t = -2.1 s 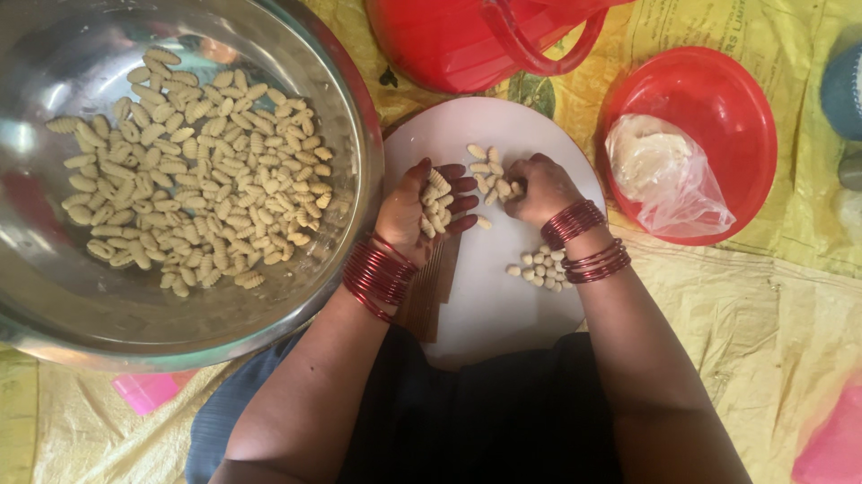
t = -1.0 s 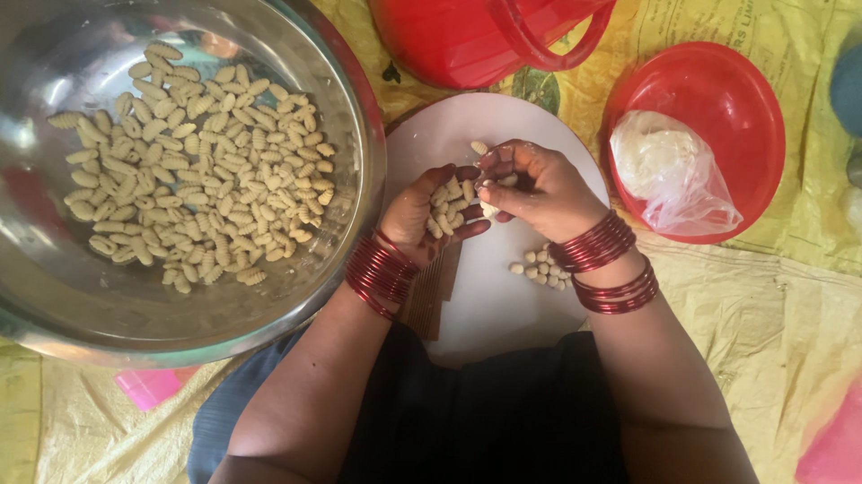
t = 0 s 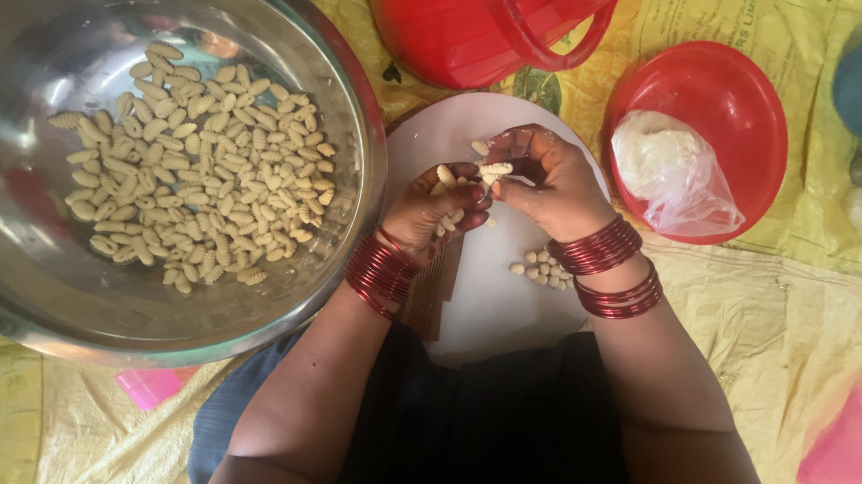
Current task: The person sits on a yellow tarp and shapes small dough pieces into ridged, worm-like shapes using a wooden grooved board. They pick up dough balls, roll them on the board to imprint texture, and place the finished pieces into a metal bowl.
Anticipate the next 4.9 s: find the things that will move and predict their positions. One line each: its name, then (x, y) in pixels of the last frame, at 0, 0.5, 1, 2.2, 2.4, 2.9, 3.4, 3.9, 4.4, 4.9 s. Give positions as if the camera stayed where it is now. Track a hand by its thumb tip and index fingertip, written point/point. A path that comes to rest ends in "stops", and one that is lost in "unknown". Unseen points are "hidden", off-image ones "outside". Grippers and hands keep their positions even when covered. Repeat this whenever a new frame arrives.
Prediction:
handful of ridged dough pieces: (450, 204) (450, 201) (445, 201) (433, 180) (434, 179) (440, 189) (445, 198) (442, 196) (445, 188) (435, 186)
left hand: (476, 191)/(472, 173) (462, 183)/(470, 165) (435, 154)/(471, 162) (380, 140)/(442, 138) (377, 142)/(442, 139) (397, 146)/(449, 151) (422, 157)/(469, 160) (415, 152)/(461, 159) (403, 149)/(454, 149) (398, 146)/(448, 149)
right hand: (496, 185)/(495, 149) (502, 169)/(502, 140) (488, 184)/(481, 162) (491, 206)/(481, 170) (490, 206)/(483, 170) (504, 186)/(499, 164) (476, 196)/(465, 164) (471, 201)/(463, 160) (488, 178)/(486, 143) (528, 162)/(506, 134)

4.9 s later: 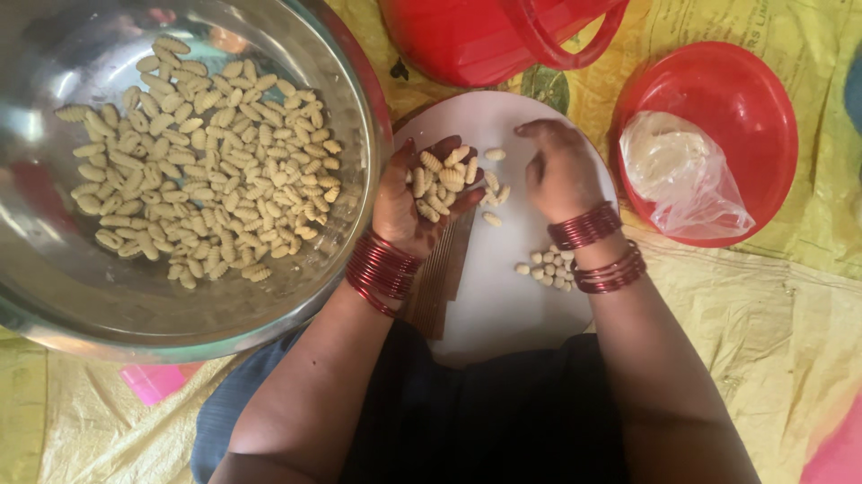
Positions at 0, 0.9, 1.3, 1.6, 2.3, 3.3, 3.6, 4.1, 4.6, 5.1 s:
handful of ridged dough pieces: (442, 181) (444, 183) (443, 181) (442, 180) (446, 189) (435, 175) (429, 169) (423, 149) (139, 117) (134, 120)
small bunch of ridged dough pieces: hidden hidden hidden hidden hidden (458, 225) (458, 225) (443, 249) (455, 233) (402, 210)
left hand: (406, 140)/(456, 144) (410, 140)/(456, 147) (408, 139)/(456, 145) (405, 137)/(456, 144) (418, 147)/(461, 156) (394, 136)/(447, 138) (389, 128)/(444, 130) (383, 99)/(442, 102) (46, 90)/(88, 43) outside
right hand: (537, 159)/(515, 130) (511, 173)/(497, 148) (498, 215)/(482, 182) (496, 230)/(489, 193) (505, 184)/(494, 167) (491, 222)/(486, 196) (484, 216)/(476, 201) (443, 258)/(434, 229) (454, 245)/(451, 224) (414, 200)/(392, 179)

